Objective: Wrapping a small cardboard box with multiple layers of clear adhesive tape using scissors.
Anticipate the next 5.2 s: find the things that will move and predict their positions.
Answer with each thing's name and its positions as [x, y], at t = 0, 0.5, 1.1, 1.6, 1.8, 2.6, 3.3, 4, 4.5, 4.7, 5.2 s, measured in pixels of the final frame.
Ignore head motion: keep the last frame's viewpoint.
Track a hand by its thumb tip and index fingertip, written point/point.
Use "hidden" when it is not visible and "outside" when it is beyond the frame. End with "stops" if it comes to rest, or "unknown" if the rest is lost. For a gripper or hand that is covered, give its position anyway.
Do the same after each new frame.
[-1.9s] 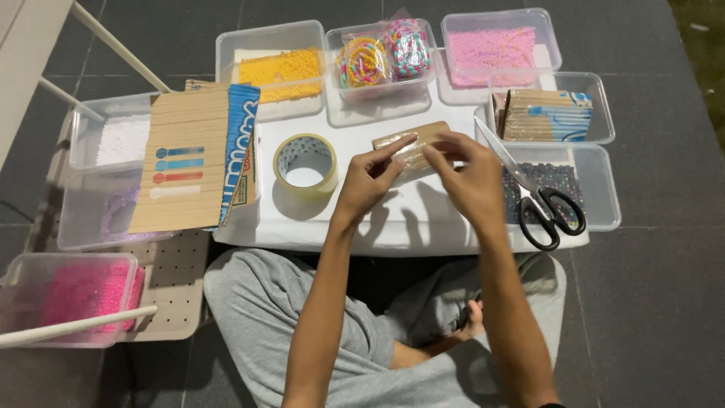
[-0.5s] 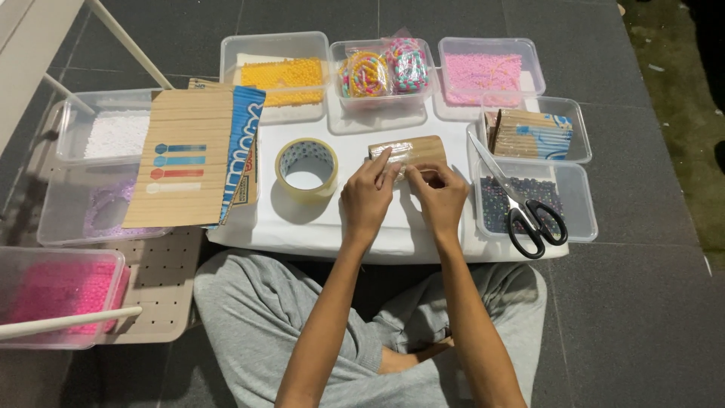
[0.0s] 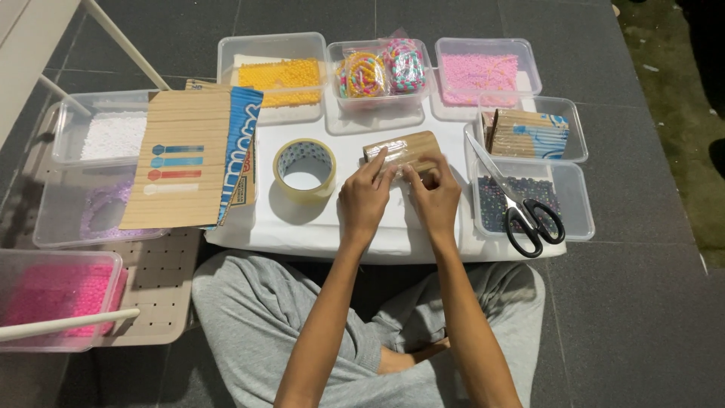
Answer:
roll of clear tape: [305, 171] [305, 171] [305, 171] [305, 171] [305, 171] [305, 171] [305, 171] [361, 164] [362, 176] stops
left hand: [396, 168]/[387, 151] [403, 176]/[400, 168] [401, 173]/[398, 172] [410, 151]/[405, 152] [412, 152]/[406, 152] [405, 146]/[403, 146] [356, 196]/[353, 150] [367, 173]/[352, 171] [355, 169]/[356, 167] [358, 170]/[356, 176] [366, 178]/[370, 185]
right hand: [405, 169]/[419, 161] [406, 168]/[415, 160] [405, 170]/[408, 168] [408, 173]/[408, 170] [411, 169]/[411, 172] [413, 170]/[423, 175] [420, 182]/[417, 156] [370, 200]/[370, 188] [359, 209]/[365, 210] [360, 207]/[365, 210] [366, 199]/[375, 207]

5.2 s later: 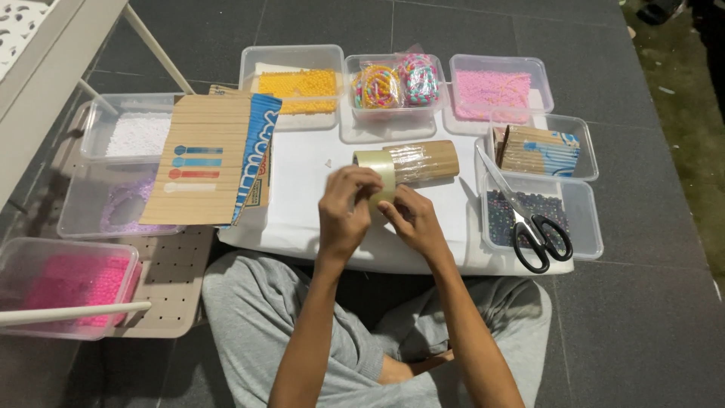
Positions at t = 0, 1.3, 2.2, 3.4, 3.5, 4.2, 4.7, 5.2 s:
roll of clear tape: [375, 178] [372, 183] [372, 181] [328, 159] [312, 161] [327, 170] stops
black-handled scissors: [523, 218] [523, 218] [489, 225] [513, 180] [527, 198] [529, 209] [536, 204] [534, 215]
left hand: [378, 183]/[382, 190] [367, 170]/[373, 171] [373, 174]/[375, 172] [344, 188]/[329, 133] [324, 187]/[322, 129] [387, 173]/[386, 156] [417, 168]/[413, 152] [411, 165]/[413, 153]
right hand: [377, 204]/[385, 212] [502, 233]/[504, 215] [489, 249]/[498, 210] [497, 210]/[527, 185] [511, 220]/[544, 197] [524, 244]/[550, 211] [540, 211]/[555, 187] [423, 186]/[413, 165]

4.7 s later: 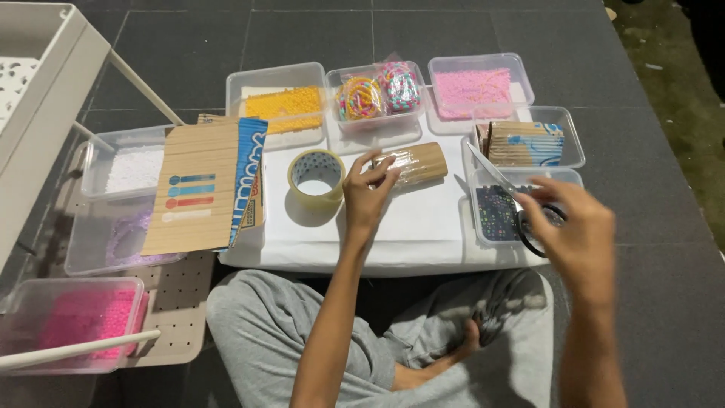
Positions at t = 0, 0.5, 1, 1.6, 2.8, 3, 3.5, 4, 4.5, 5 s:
left hand: [400, 172]/[394, 157] [396, 169]/[397, 157] [395, 174]/[391, 161] [397, 175]/[399, 165] [393, 171]/[393, 160] [390, 170]/[388, 157] [396, 164]/[389, 148] [393, 159]/[388, 147] [392, 157]/[389, 145] [394, 174]/[397, 158]
right hand: [522, 205]/[535, 180] [409, 189]/[398, 169] [399, 198]/[395, 167] [398, 198]/[397, 167] [401, 194]/[411, 155] [401, 194]/[413, 156] [399, 190]/[414, 155] [399, 187]/[404, 158] [399, 187]/[395, 169] [403, 192]/[399, 168]

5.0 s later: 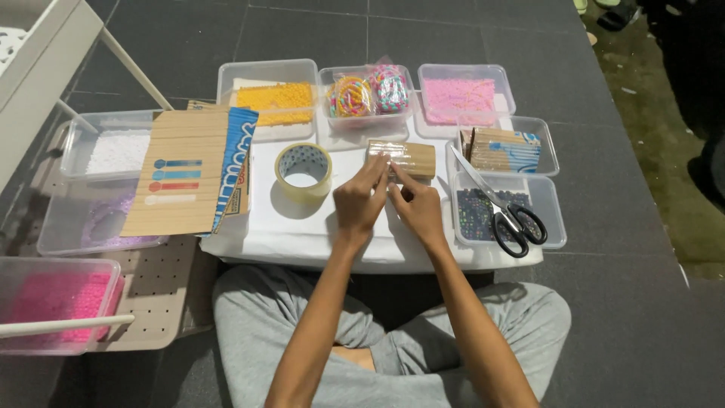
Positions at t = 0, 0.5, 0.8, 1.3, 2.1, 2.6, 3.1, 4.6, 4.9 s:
roll of clear tape: [304, 172] [318, 159] [363, 167] [359, 179] [359, 171] [360, 172] [363, 172] [363, 168] [361, 166]
left hand: [386, 171]/[389, 155] [338, 180]/[324, 165] [374, 182]/[356, 167] [354, 184]/[351, 175] [357, 169]/[350, 156] [357, 170]/[349, 171] [352, 180]/[352, 173] [364, 167]/[363, 161] [365, 164]/[365, 169]
right hand: [393, 189]/[391, 166] [376, 195]/[374, 192] [360, 196]/[363, 182] [356, 211]/[359, 204] [362, 194]/[361, 193] [362, 195]/[360, 193] [363, 201]/[360, 189] [362, 188]/[363, 188] [361, 184]/[362, 186]

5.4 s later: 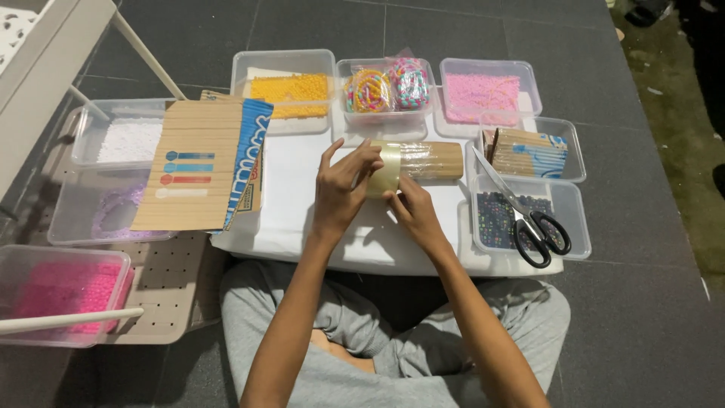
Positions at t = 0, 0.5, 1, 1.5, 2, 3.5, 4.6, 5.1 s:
roll of clear tape: [383, 170] [391, 172] [390, 172] [390, 172] [390, 185] [384, 191] [337, 173] [339, 178]
black-handled scissors: [522, 214] [522, 214] [526, 207] [519, 201] [478, 191] [453, 195] [524, 206] [523, 210]
left hand: [384, 165]/[382, 162] [387, 167]/[389, 163] [387, 169]/[390, 162] [390, 171]/[391, 166] [392, 163]/[392, 161] [392, 168]/[390, 165] [387, 204]/[361, 141] [359, 202]/[367, 178]
right hand: [382, 191]/[383, 187] [385, 193]/[388, 191] [526, 227]/[533, 209] [529, 234]/[554, 186] [494, 216]/[491, 185] [474, 221]/[462, 180] [519, 237]/[541, 205] [517, 242]/[536, 219]

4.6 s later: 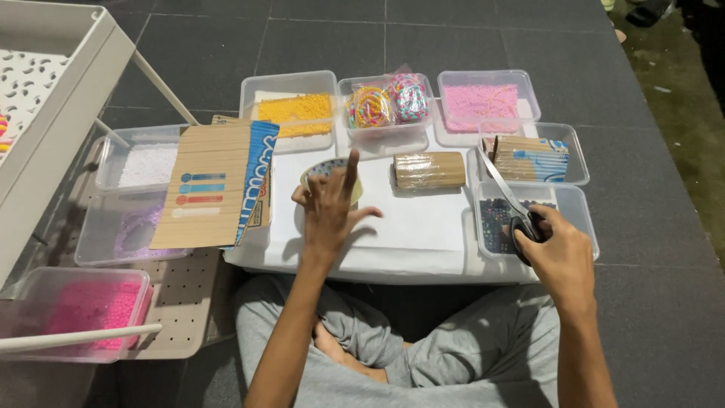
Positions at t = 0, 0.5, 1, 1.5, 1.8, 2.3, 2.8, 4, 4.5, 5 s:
small taped cardboard box: [429, 171] [429, 171] [429, 171] [429, 171] [429, 171] [431, 169] [435, 182] [415, 177] stops
left hand: [386, 212]/[354, 153] [359, 212]/[362, 188] [407, 203]/[402, 176] [403, 178]/[411, 181] [400, 172]/[406, 170] [397, 184]/[384, 149] [407, 189]/[405, 166] [398, 188]/[393, 163] [394, 187]/[389, 160] [394, 185]/[396, 161]
right hand: [516, 238]/[536, 205] [514, 243]/[532, 220] [412, 201]/[413, 174] [410, 187]/[411, 186] [417, 185]/[417, 180] [436, 185]/[438, 184] [445, 188]/[446, 188] [401, 196]/[404, 194] [398, 195]/[401, 181] [397, 195]/[400, 176]

